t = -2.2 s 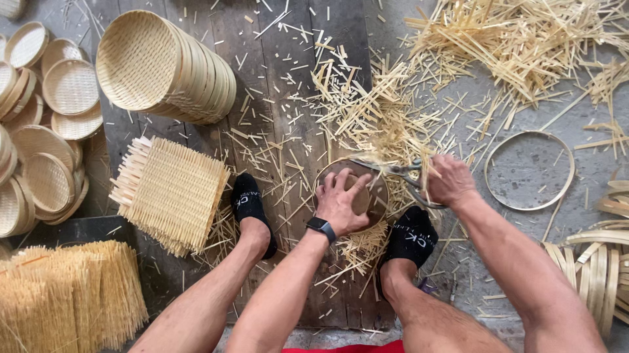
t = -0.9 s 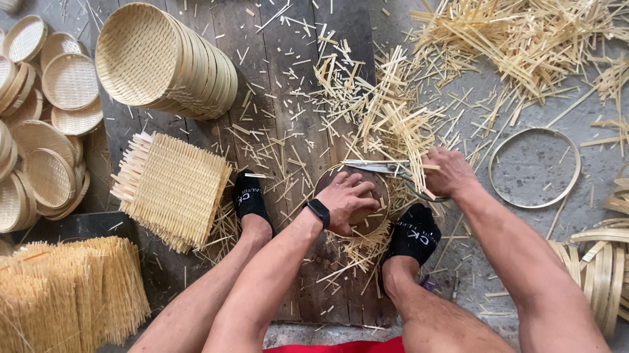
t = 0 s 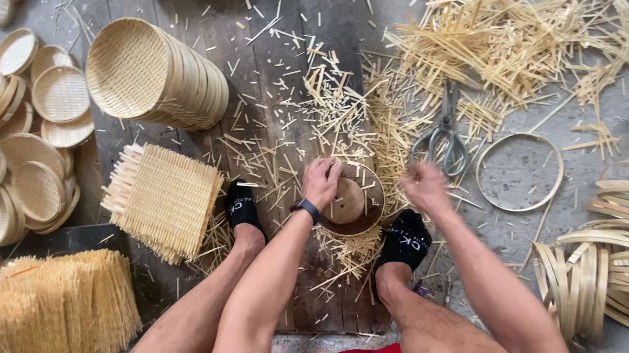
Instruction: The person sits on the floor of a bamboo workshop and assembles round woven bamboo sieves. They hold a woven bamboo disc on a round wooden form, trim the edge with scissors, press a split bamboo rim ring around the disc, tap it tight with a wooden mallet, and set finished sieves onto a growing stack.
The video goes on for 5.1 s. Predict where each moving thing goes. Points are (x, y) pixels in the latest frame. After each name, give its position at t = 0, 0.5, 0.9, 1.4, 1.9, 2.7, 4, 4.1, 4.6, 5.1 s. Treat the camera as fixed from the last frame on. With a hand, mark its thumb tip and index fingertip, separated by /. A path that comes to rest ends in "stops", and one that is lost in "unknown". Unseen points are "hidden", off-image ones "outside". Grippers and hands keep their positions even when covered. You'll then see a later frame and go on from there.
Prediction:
round wooden form: (349, 199) (348, 204) (346, 200) (348, 196) (347, 184) (367, 175) (393, 205) (395, 203) (399, 202) (372, 184)
round woven bamboo sieve: (349, 199) (351, 202) (348, 201) (348, 199) (347, 186) (352, 170) (136, 57) (121, 60) (130, 66) (122, 67)
left hand: (341, 163)/(336, 154) (349, 164)/(343, 161) (312, 180)/(308, 185) (315, 190)/(311, 187) (340, 215)/(341, 214) (341, 187)/(341, 167) (180, 97)/(189, 92) (168, 96)/(175, 90) (172, 105)/(179, 102) (201, 120)/(176, 96)
right hand: (399, 182)/(410, 171) (376, 190)/(381, 193) (376, 201)/(380, 200) (382, 195)/(381, 193) (374, 205)/(373, 209) (359, 193)/(383, 165) (424, 205)/(397, 191) (423, 199)/(399, 187) (409, 188)/(391, 181) (383, 193)/(374, 181)

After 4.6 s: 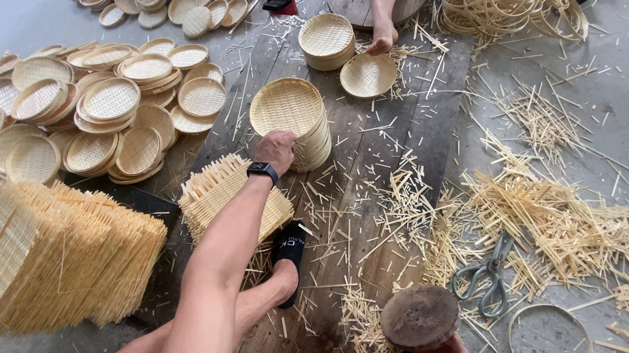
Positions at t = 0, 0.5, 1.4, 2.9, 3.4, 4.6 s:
round wooden form: (420, 317) (402, 285) (379, 260) hidden hidden hidden
woven bamboo mat: (231, 201) (231, 201) (252, 188) (376, 264) (373, 259) (388, 271)
split bamboo rim ring: (549, 333) (549, 333) (549, 333) (549, 333) (549, 333) (436, 268)
left hand: (284, 143)/(290, 143) (300, 163)/(297, 140) (264, 193)/(259, 200) (346, 256)/(335, 240) (360, 288)/(389, 264) (401, 215)/(413, 224)
right hand: (435, 307)/(419, 292) (411, 299)/(404, 284) (423, 299)/(412, 295) (410, 282)/(414, 279) (411, 282)/(416, 280) (437, 321)/(438, 316)

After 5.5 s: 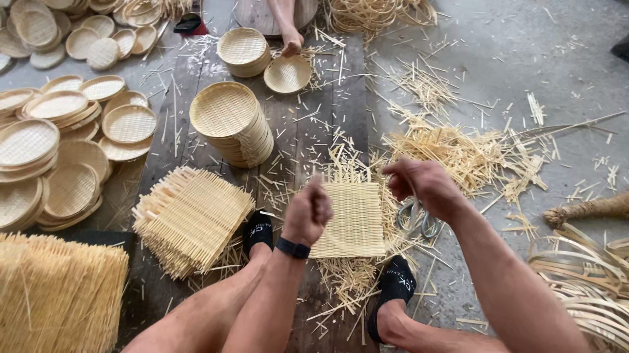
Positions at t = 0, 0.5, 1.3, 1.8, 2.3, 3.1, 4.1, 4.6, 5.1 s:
split bamboo rim ring: (362, 191) (353, 198) (362, 205) (355, 202) (335, 179) (345, 202) (342, 223) (341, 226) (336, 224)
left hand: (314, 173)/(316, 197) (303, 165)/(303, 184) (298, 182)/(316, 196) (299, 194)/(316, 205) (288, 200)/(299, 217) (294, 199)/(305, 205) (309, 218)/(307, 217) (309, 226)/(305, 224) (305, 223)/(300, 220)
right hand: (399, 165)/(386, 179) (406, 179)/(383, 188) (407, 178)/(402, 200) (408, 197)/(400, 215) (383, 206)/(368, 223) (394, 191)/(380, 192) (371, 218)/(374, 210) (369, 223)/(373, 216) (360, 217)/(363, 214)

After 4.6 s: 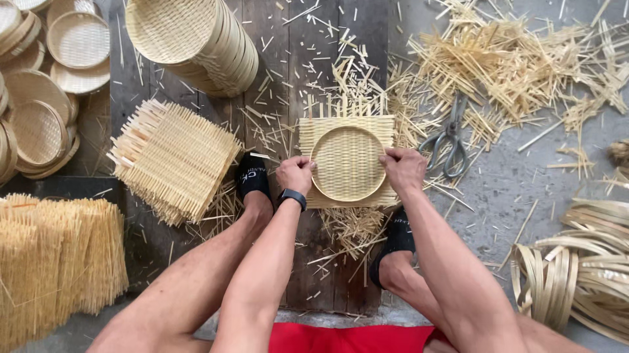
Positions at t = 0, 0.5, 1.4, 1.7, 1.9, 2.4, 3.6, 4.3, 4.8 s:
large metal scissors: (450, 137) (450, 137) (450, 137) (450, 137) (450, 137) (450, 137) hidden (442, 150) (419, 201)
round wooden form: hidden hidden hidden hidden hidden hidden (352, 138) (354, 167) (358, 166)
woven bamboo mat: (347, 162) (346, 157) (345, 156) (369, 144) (367, 140) (367, 144) (372, 153) stops
left hand: (312, 162)/(308, 159) (307, 158)/(302, 155) (311, 150)/(303, 148) (342, 126)/(345, 121) (342, 131)/(342, 128) (344, 130)/(347, 125) (348, 160)/(359, 152) (382, 182)/(368, 146) (376, 181)/(356, 144)
right hand: (381, 158)/(387, 150) (371, 152)/(375, 147) (373, 155)/(376, 148) (319, 207)/(322, 165) (325, 192)/(323, 167) (326, 194)/(325, 162) (488, 158)/(491, 160) (430, 171)/(447, 167) (414, 211)/(432, 197)

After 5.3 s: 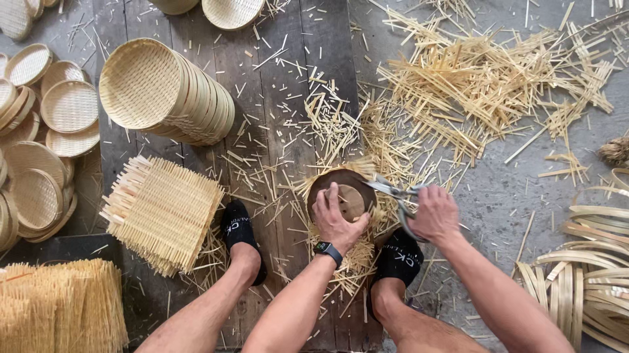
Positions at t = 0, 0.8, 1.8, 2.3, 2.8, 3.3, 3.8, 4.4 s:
large metal scissors: (401, 196) (394, 192) (397, 192) (395, 191) (397, 192) (392, 189) (385, 189) (396, 194)
left hand: (365, 216)/(332, 182) (359, 230)/(353, 186) (351, 232)/(347, 188) (342, 235)/(353, 195) (357, 221)/(323, 189) (353, 227)/(338, 188) (344, 235)/(355, 194) (360, 229)/(340, 185)
right hand: (405, 205)/(424, 199) (410, 198)/(424, 189) (416, 193)/(423, 189) (411, 194)/(423, 191) (407, 201)/(426, 193) (404, 198)/(422, 191) (406, 194)/(413, 187) (411, 196)/(424, 195)

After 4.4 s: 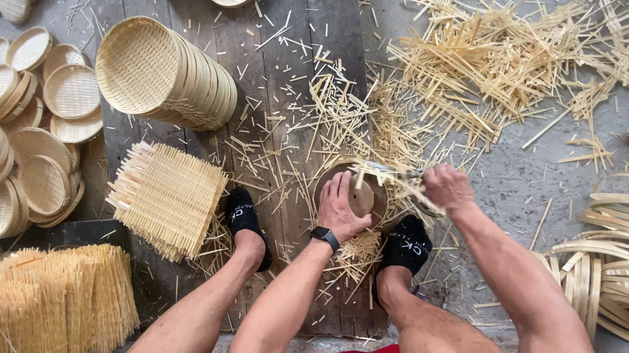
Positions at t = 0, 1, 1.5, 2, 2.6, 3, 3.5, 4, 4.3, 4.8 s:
large metal scissors: (405, 180) (434, 165) (442, 221) (451, 158) stops
round wooden form: (354, 195) (351, 198) (350, 196) (353, 200) (359, 203) (360, 207) (355, 189) (354, 192) (353, 191) (372, 193)
woven bamboo mat: (352, 194) (350, 198) (349, 196) (353, 198) (359, 202) (359, 207) (355, 191) (354, 193) (353, 192) (366, 181)
split bamboo rim ring: (351, 194) (350, 198) (349, 196) (353, 198) (359, 202) (359, 207) (355, 191) (354, 193) (353, 192) (366, 181)
left hand: (367, 216)/(346, 171) (364, 222)/(369, 179) (372, 207)/(334, 172) (348, 176)/(341, 164) (358, 178)/(351, 165) (332, 197)/(326, 193) (333, 205)/(337, 205) (343, 213)/(336, 204) (341, 215)/(332, 204) (363, 190)/(358, 175)
right hand: (420, 182)/(434, 182) (439, 175)/(456, 181) (445, 235)/(454, 230) (446, 185)/(475, 169) (384, 185)/(387, 183) (391, 199)/(392, 199) (388, 198)/(384, 207) (383, 207)/(377, 209) (381, 205)/(384, 201) (356, 206)/(378, 185)

